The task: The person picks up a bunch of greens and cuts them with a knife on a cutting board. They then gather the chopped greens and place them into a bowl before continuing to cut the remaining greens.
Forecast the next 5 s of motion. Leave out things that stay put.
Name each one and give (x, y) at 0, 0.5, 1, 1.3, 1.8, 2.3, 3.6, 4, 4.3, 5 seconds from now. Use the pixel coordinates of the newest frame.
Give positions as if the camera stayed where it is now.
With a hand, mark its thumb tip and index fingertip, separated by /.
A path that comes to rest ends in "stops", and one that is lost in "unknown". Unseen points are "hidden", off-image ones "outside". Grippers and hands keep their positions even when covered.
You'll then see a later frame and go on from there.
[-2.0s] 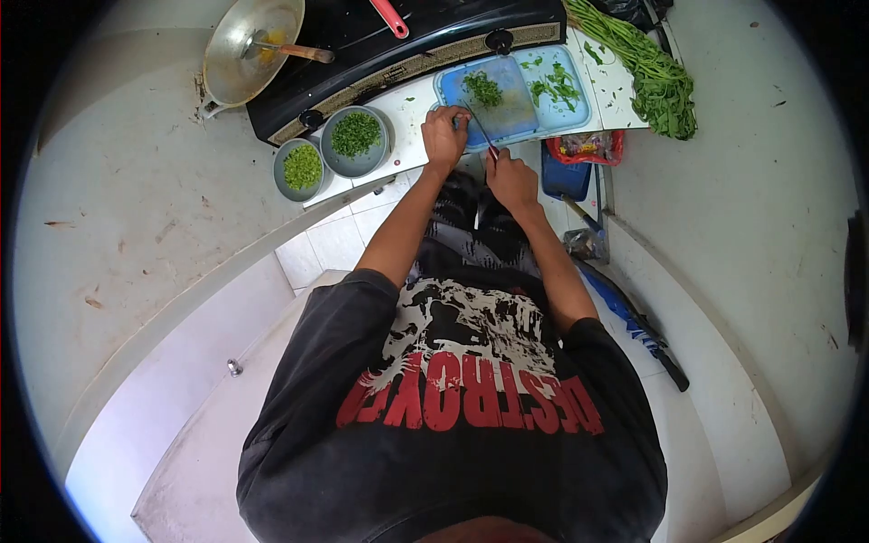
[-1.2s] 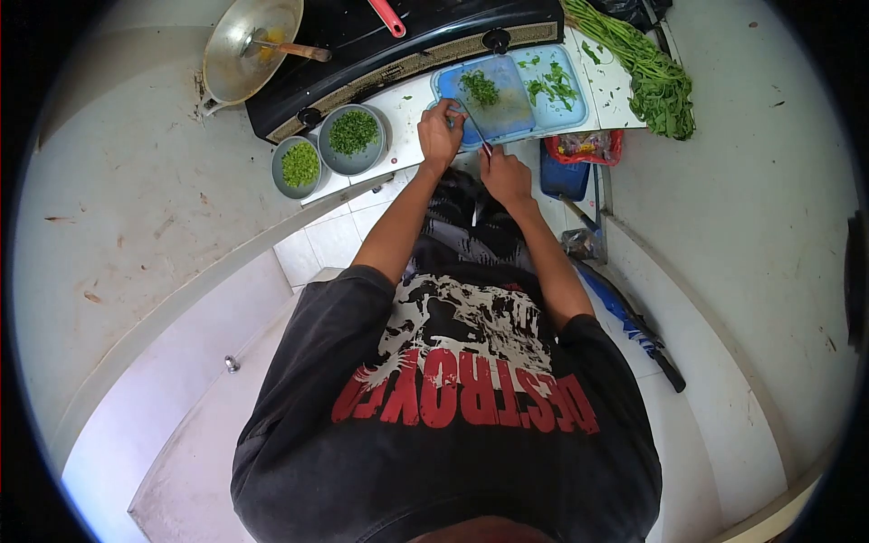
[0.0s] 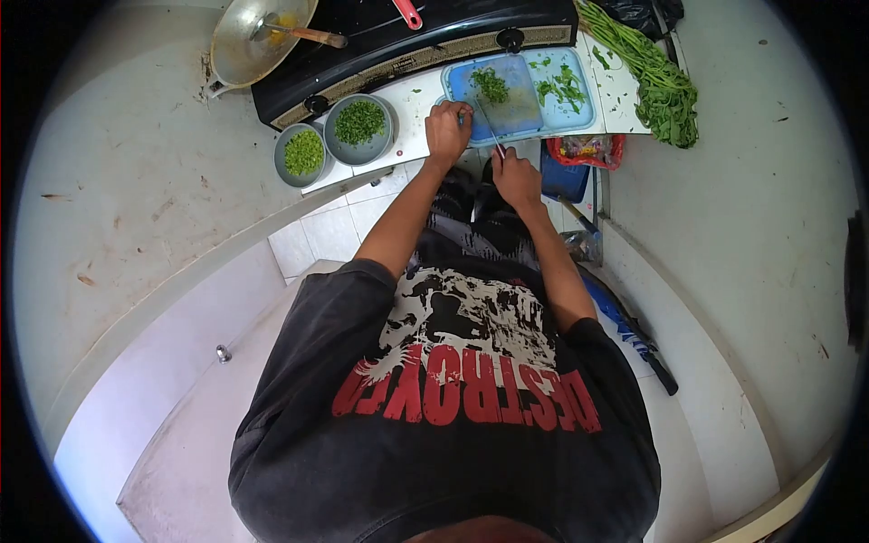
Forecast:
red-handled kitchen knife: (493, 136) (482, 128) (497, 132) (482, 131) (478, 124) (487, 127) (478, 119) stops
right hand: (495, 155)/(508, 161) (482, 145)/(496, 151) (494, 148)/(509, 154) (480, 147)/(495, 156) (477, 140)/(492, 149) (486, 143)/(499, 153) (479, 135)/(496, 141) (488, 144)/(505, 150) (476, 133)/(493, 140) (475, 137)/(490, 146)

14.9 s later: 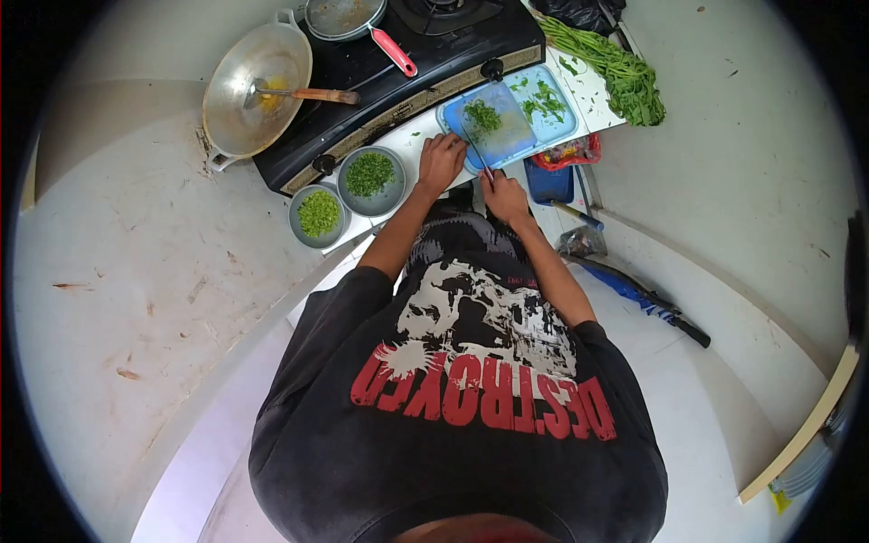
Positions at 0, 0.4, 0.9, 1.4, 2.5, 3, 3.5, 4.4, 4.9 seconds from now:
red-handled kitchen knife: (482, 160) (476, 160) (488, 154) (484, 163) (575, 144) (626, 144) (630, 139) (583, 71) (578, 70)
left hand: (464, 150)/(465, 145) (463, 155)/(466, 148) (462, 162)/(468, 145) (451, 171)/(453, 152) (503, 117)/(506, 99) (530, 99)/(524, 91) (529, 92)/(524, 86) (560, 98)/(545, 70) (570, 100)/(557, 68)
right hand: (482, 174)/(494, 185) (475, 171)/(488, 178) (489, 170)/(502, 174) (488, 178)/(501, 182) (572, 149)/(575, 148) (623, 159)/(621, 171) (627, 155)/(624, 166) (575, 93)/(570, 96) (572, 101)/(566, 99)

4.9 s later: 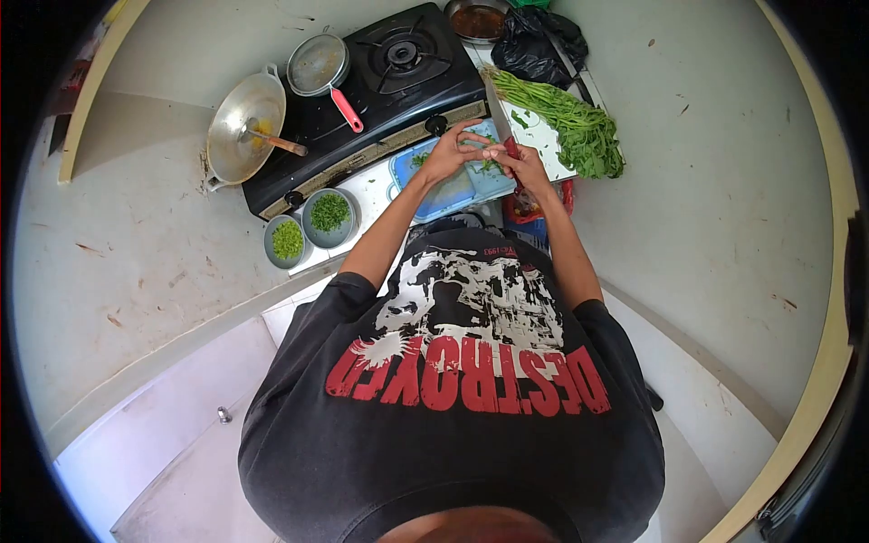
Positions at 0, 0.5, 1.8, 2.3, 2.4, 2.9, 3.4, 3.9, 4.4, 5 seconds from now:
red-handled kitchen knife: (502, 124) (524, 117) (533, 113) (525, 111) (524, 111) (523, 115) (524, 119) (523, 125) stops
left hand: (488, 153)/(484, 122) (498, 160)/(502, 142) (493, 154)/(494, 150) (487, 149)/(486, 136) (488, 146)/(488, 132) (491, 148)/(490, 131) (488, 153)/(484, 135) (496, 152)/(497, 147) (497, 155)/(496, 154) (494, 162)/(496, 156)
right hand: (493, 154)/(490, 152) (508, 139)/(506, 139) (517, 126)/(513, 126) (510, 126)/(507, 126) (508, 125)/(505, 126) (508, 130)/(504, 129) (509, 134)/(504, 134) (506, 140)/(503, 135) (503, 146)/(507, 138) (498, 148)/(500, 140)

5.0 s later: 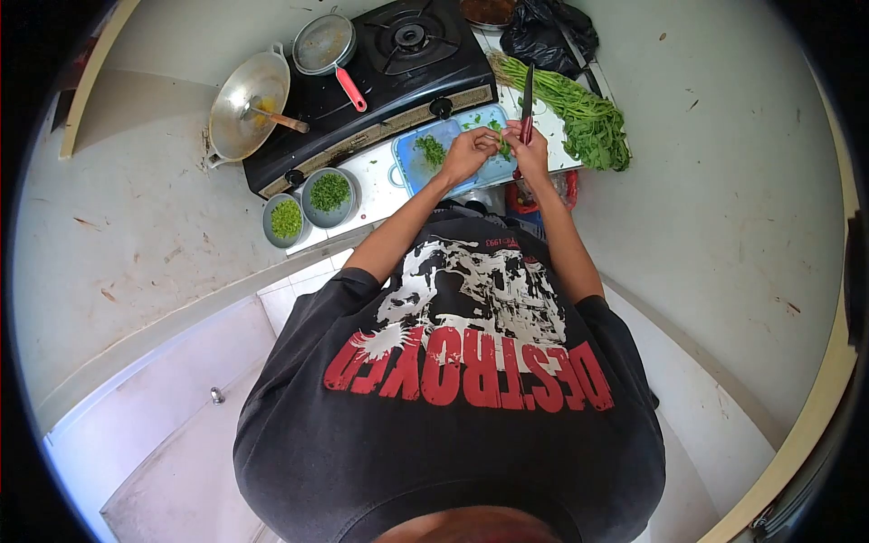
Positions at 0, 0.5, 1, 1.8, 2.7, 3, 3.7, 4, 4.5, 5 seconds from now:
red-handled kitchen knife: (527, 114) (519, 112) (509, 114) (485, 115) (472, 163) (448, 185) (432, 186) (444, 178) (429, 174) (444, 189)
small bunch of leafy green sprigs: (501, 137) (496, 137) (489, 146) (461, 151) (411, 170) (402, 171) (384, 179) (386, 178) (383, 180) (413, 166)
left hand: (498, 146)/(500, 141) (495, 143)/(496, 142) (488, 150)/(490, 150) (456, 146)/(464, 146) (407, 172)/(409, 170) (397, 169)/(400, 168) (386, 174)/(388, 173) (388, 176)/(390, 173) (386, 177)/(387, 175) (412, 175)/(413, 171)
right hand: (503, 132)/(505, 124) (496, 134)/(500, 126) (489, 138)/(494, 126) (462, 140)/(466, 129) (470, 176)/(476, 183) (455, 198)/(472, 198) (440, 199)/(457, 198) (447, 191)/(465, 193) (430, 187)/(449, 189) (445, 201)/(461, 204)

